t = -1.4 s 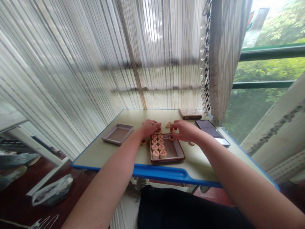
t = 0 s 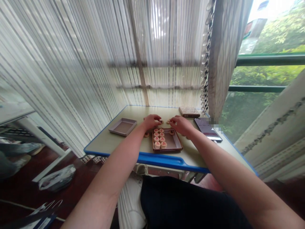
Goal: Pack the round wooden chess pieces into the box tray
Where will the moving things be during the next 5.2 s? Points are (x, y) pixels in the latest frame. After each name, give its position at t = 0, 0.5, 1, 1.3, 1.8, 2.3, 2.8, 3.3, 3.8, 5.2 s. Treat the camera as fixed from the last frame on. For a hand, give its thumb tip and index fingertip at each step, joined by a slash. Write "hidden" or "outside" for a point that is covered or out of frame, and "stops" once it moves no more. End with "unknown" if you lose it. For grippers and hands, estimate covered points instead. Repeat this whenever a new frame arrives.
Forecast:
round wooden chess piece: (161, 122) (164, 118) (167, 118) (172, 127) (172, 134) stops
left hand: (161, 124)/(161, 119) (164, 119)/(164, 114) (165, 120)/(165, 115) (155, 118)/(159, 113) (154, 118)/(158, 116) (154, 119)/(157, 117) (155, 119)/(157, 118) (155, 119)/(157, 118) (160, 123)/(164, 122) (159, 123)/(158, 122)
right hand: (169, 122)/(170, 123) (167, 122)/(167, 118) (167, 121)/(168, 117) (171, 132)/(171, 128) (174, 140)/(170, 138) (175, 138)/(171, 135) (175, 137)/(170, 135) (176, 137)/(170, 136) (173, 127)/(172, 126) (172, 125)/(173, 124)

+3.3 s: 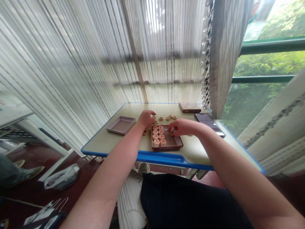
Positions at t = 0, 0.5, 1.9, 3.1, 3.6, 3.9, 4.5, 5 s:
round wooden chess piece: (161, 118) (161, 118) (157, 121) (166, 117) (173, 123) (173, 126) stops
left hand: (154, 116)/(156, 115) (159, 120)/(163, 119) (158, 120)/(157, 119) (165, 117)/(165, 116) (154, 114)/(153, 111) (154, 115)/(152, 112) (150, 116)/(151, 115) (150, 117)/(152, 117)
right hand: (175, 134)/(169, 133) (172, 124)/(171, 123) (171, 122)/(172, 120) (167, 120)/(167, 116) (172, 126)/(173, 123) (172, 129)/(173, 126) (172, 131)/(172, 129) (175, 135)/(173, 134)

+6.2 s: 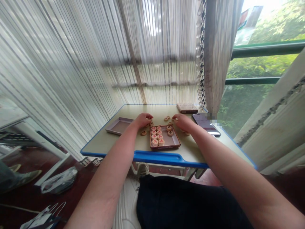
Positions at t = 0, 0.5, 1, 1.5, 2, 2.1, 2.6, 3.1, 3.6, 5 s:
round wooden chess piece: (151, 122) (149, 119) (152, 116) (161, 116) (170, 119) (169, 128) (170, 131) stops
left hand: (149, 122)/(153, 118) (149, 120)/(150, 119) (155, 117)/(154, 114) (162, 117)/(160, 116) (155, 111)/(154, 113) (154, 114)/(153, 114) (153, 115)/(152, 114) (151, 115)/(150, 114) (150, 114)/(150, 113) (152, 116)/(152, 117)
right hand: (174, 120)/(172, 119) (173, 119)/(172, 118) (176, 114)/(174, 107) (163, 120)/(161, 115) (170, 120)/(171, 118) (171, 128)/(170, 124) (172, 135)/(169, 130) (171, 135)/(169, 130) (171, 133)/(169, 130) (171, 120)/(167, 120)

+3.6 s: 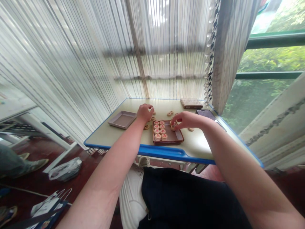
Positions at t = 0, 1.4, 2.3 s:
left hand: (153, 108)/(153, 107) (155, 110)/(155, 111) (159, 119)/(157, 113)
right hand: (175, 128)/(173, 125) (175, 115)/(171, 115) (178, 118)/(170, 120)

